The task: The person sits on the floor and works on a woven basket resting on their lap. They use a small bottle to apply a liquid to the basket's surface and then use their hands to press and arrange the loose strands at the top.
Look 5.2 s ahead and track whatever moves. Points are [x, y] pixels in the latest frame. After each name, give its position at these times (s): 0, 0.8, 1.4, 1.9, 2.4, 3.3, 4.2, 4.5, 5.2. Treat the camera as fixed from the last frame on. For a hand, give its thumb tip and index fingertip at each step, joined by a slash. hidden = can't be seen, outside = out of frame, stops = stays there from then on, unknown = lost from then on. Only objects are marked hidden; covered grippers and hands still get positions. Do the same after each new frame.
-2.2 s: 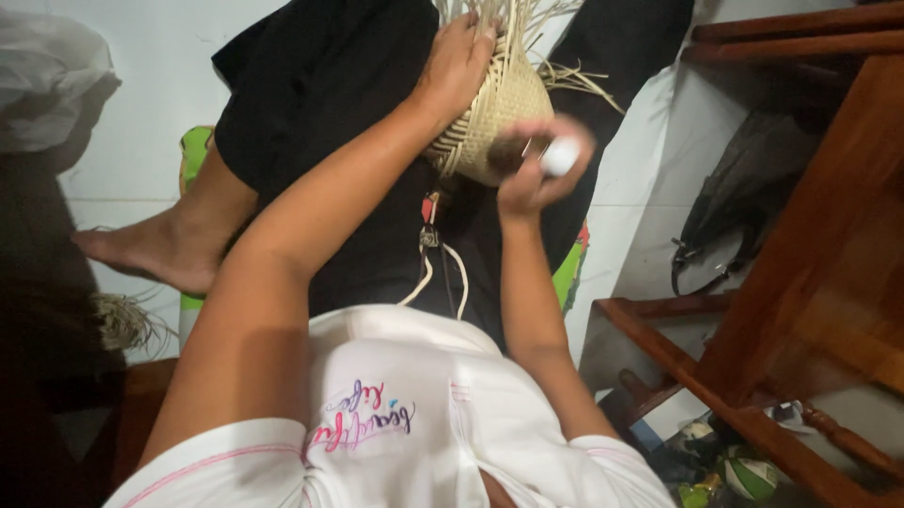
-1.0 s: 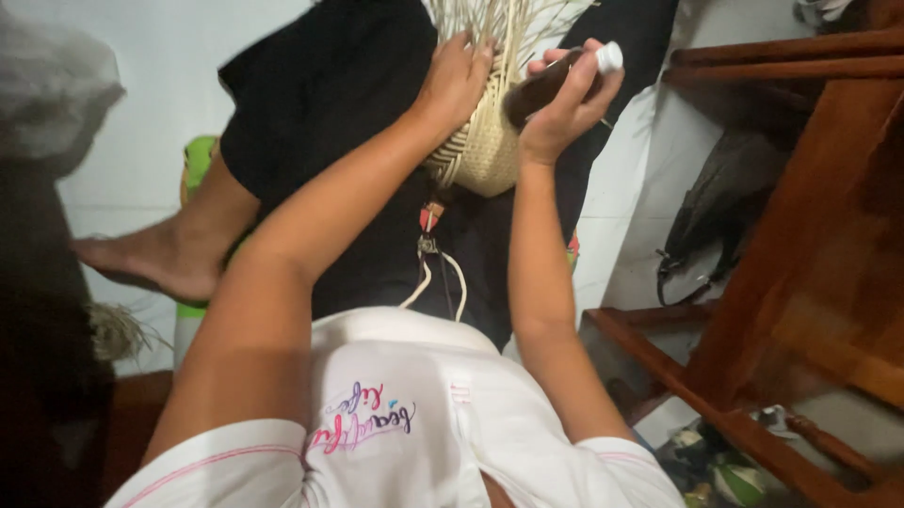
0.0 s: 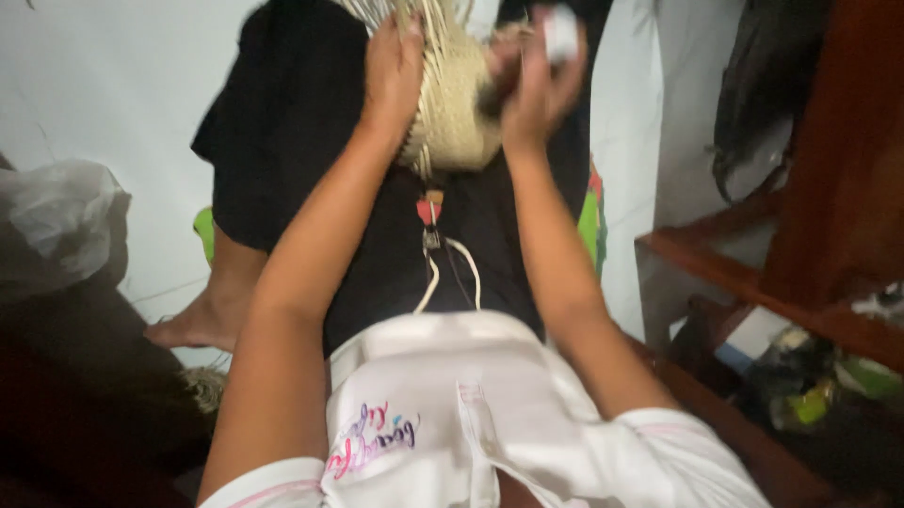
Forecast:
small brown bottle with white cap: [521, 68] [517, 22] [532, 45] [519, 37] [517, 23] [510, 143] [491, 139] [508, 86] [528, 79]
left hand: [408, 22]/[422, 20] [413, 24]/[422, 4] [414, 26]/[424, 10] [413, 28]/[423, 6] [412, 18]/[426, 9] [402, 16]/[415, 3] [396, 26]/outside [394, 23]/[407, 3] [407, 28]/[417, 27]
right hand: [534, 30]/[537, 35] outside outside/[562, 5] outside/[548, 8] outside/[542, 5] [542, 158]/[527, 115] [525, 142]/[508, 109] [546, 64]/[520, 46] [572, 52]/[545, 37]

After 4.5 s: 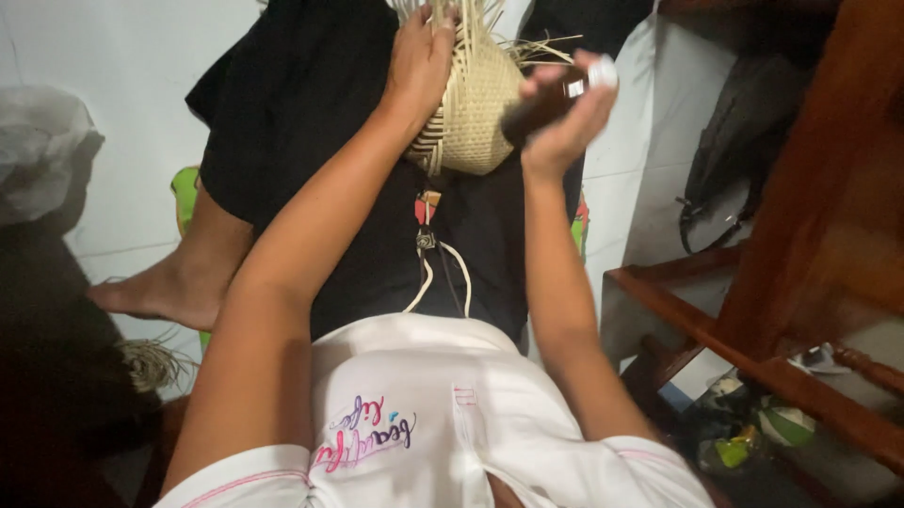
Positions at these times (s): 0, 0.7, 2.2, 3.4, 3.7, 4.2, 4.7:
woven straw basket: [473, 104] [482, 107] [513, 115] [498, 113] [494, 111] [499, 107] [516, 121]
small brown bottle with white cap: [555, 100] [565, 101] [644, 161] [649, 131] [590, 77] [592, 66] [678, 158]
left hand: [445, 21]/[457, 6] [459, 27]/[464, 30] [501, 60]/[485, 59] [497, 47]/[475, 11] [492, 48]/[459, 2] [496, 47]/[478, 5] [492, 78]/[484, 47]
right hand: [596, 87]/[574, 66] [616, 82]/[591, 64] [645, 149]/[678, 160] [668, 131]/[690, 135] [590, 76]/[617, 54] [603, 61]/[626, 52] [707, 150]/[715, 164]

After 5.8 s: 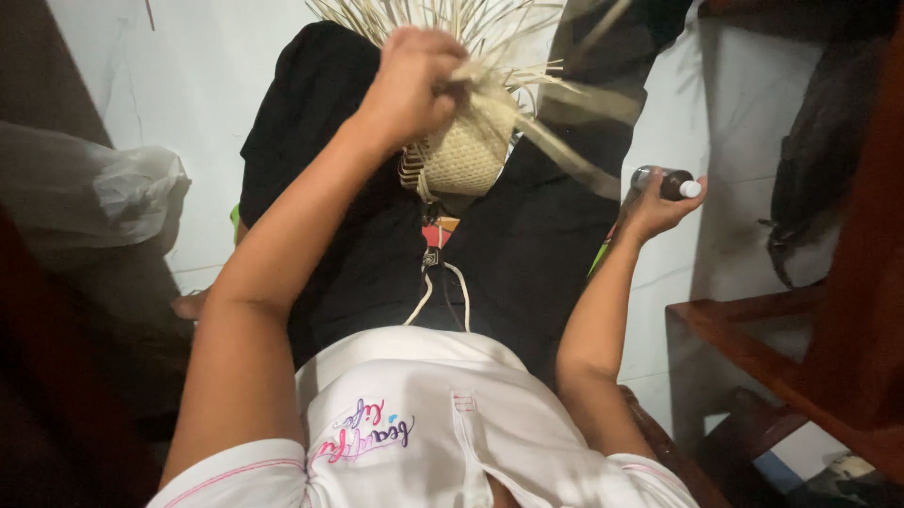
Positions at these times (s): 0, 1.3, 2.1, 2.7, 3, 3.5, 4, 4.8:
woven straw basket: [460, 134] [453, 105] [507, 89] [503, 111] [534, 110] [563, 4] [471, 81] [456, 66]
small brown bottle with white cap: [665, 183] [683, 143] stops
left hand: [458, 96]/[462, 79] [497, 31]/outside [488, 138]/[441, 39] [472, 169]/[449, 66] [451, 133]/[456, 65] [495, 17]/outside [459, 125]/[451, 58] [400, 70]/[395, 44]
right hand: [657, 172]/[703, 181] [431, 213]/[443, 169] [583, 40]/[553, 61] [568, 46]/[548, 60] [608, 40]/[577, 49] [645, 56]/[650, 50] [520, 41]/[537, 75] [534, 185]/[526, 176]

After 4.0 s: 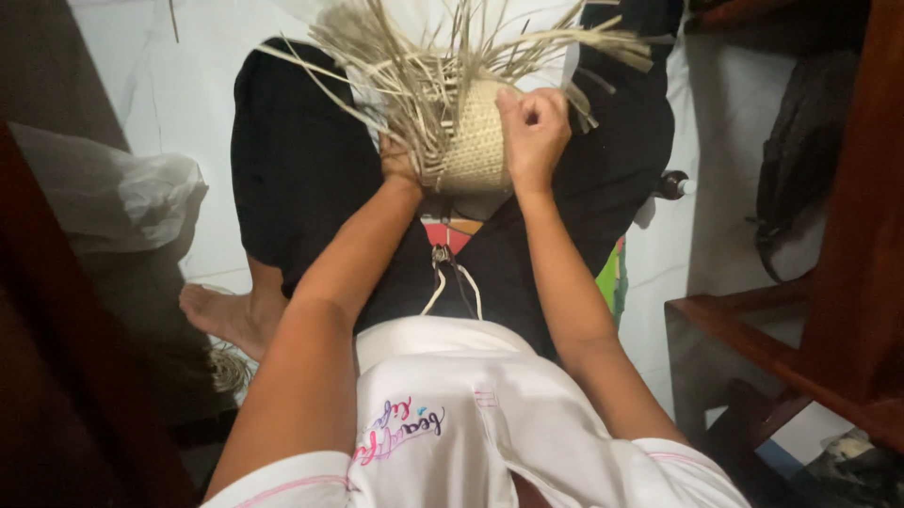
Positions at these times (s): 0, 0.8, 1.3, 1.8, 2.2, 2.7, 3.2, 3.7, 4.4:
woven straw basket: [470, 135] [450, 109] [465, 103] [471, 114] [473, 102] [485, 96] [483, 76] [483, 78] [486, 84]
left hand: [452, 160]/[444, 99] [393, 106]/[388, 82] [382, 110]/[376, 105] [452, 32]/[450, 35] [454, 30]/[464, 28] [446, 38]/[463, 21] [461, 68]/[457, 76] [449, 103]/[446, 103] [440, 93]/[447, 93]
right hand: [512, 93]/[529, 125] [534, 238]/[527, 229] [520, 207]/[511, 209] [519, 133]/[524, 123] [503, 131]/[513, 113] [515, 130]/[532, 110] [485, 113]/[485, 91] [479, 123]/[478, 105] [487, 112]/[491, 88]

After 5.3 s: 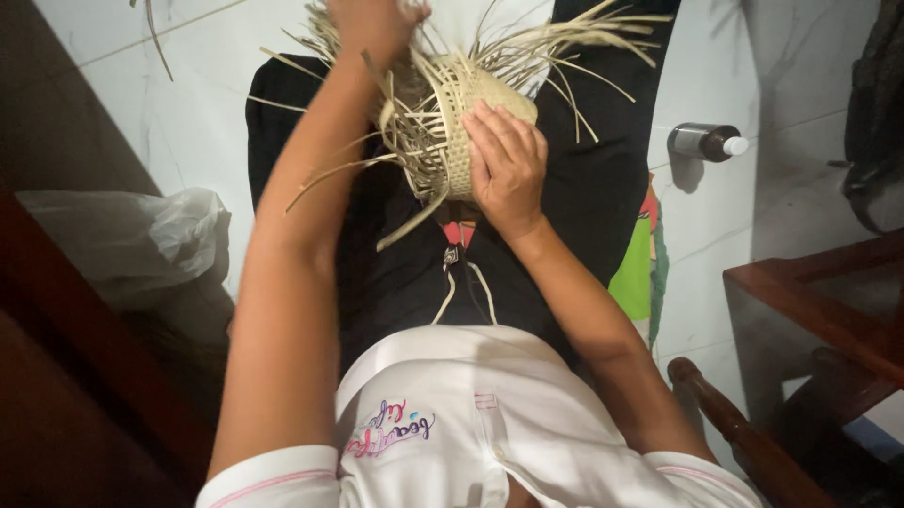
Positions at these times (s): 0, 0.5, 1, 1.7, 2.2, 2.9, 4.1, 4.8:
woven straw basket: [468, 130] [429, 136] [415, 145] [396, 155] [397, 153] [396, 156] [451, 152] [458, 159]
left hand: [447, 20]/[455, 27] [397, 108]/[402, 96] [373, 129]/[370, 128] [407, 139]/[407, 153] [402, 146]/[395, 138] [408, 139]/[402, 145] [418, 151]/[423, 122] [420, 151]/[434, 114]
right hand: [469, 143]/[462, 117] [470, 130]/[459, 108] [461, 130]/[450, 110] [458, 134]/[450, 118] [456, 134]/[447, 117] [459, 135]/[448, 118] [445, 71]/[455, 68] [513, 118]/[506, 97]

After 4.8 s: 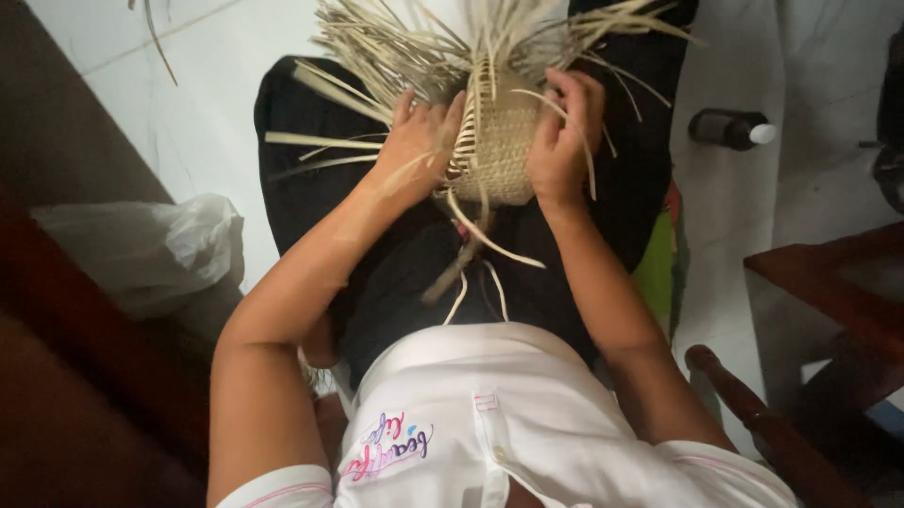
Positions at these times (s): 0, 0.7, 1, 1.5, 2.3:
woven straw basket: [499, 141] [544, 152] [528, 169] [518, 178] [510, 178]
left hand: [447, 133]/[461, 93] [476, 143]/[499, 55] [467, 161]/[498, 60] [323, 64]/[320, 69] [297, 127]/[287, 107]
right hand: [553, 95]/[548, 71] [501, 222]/[527, 204] [512, 209]/[546, 156] [499, 192]/[541, 132] [495, 212]/[532, 137]

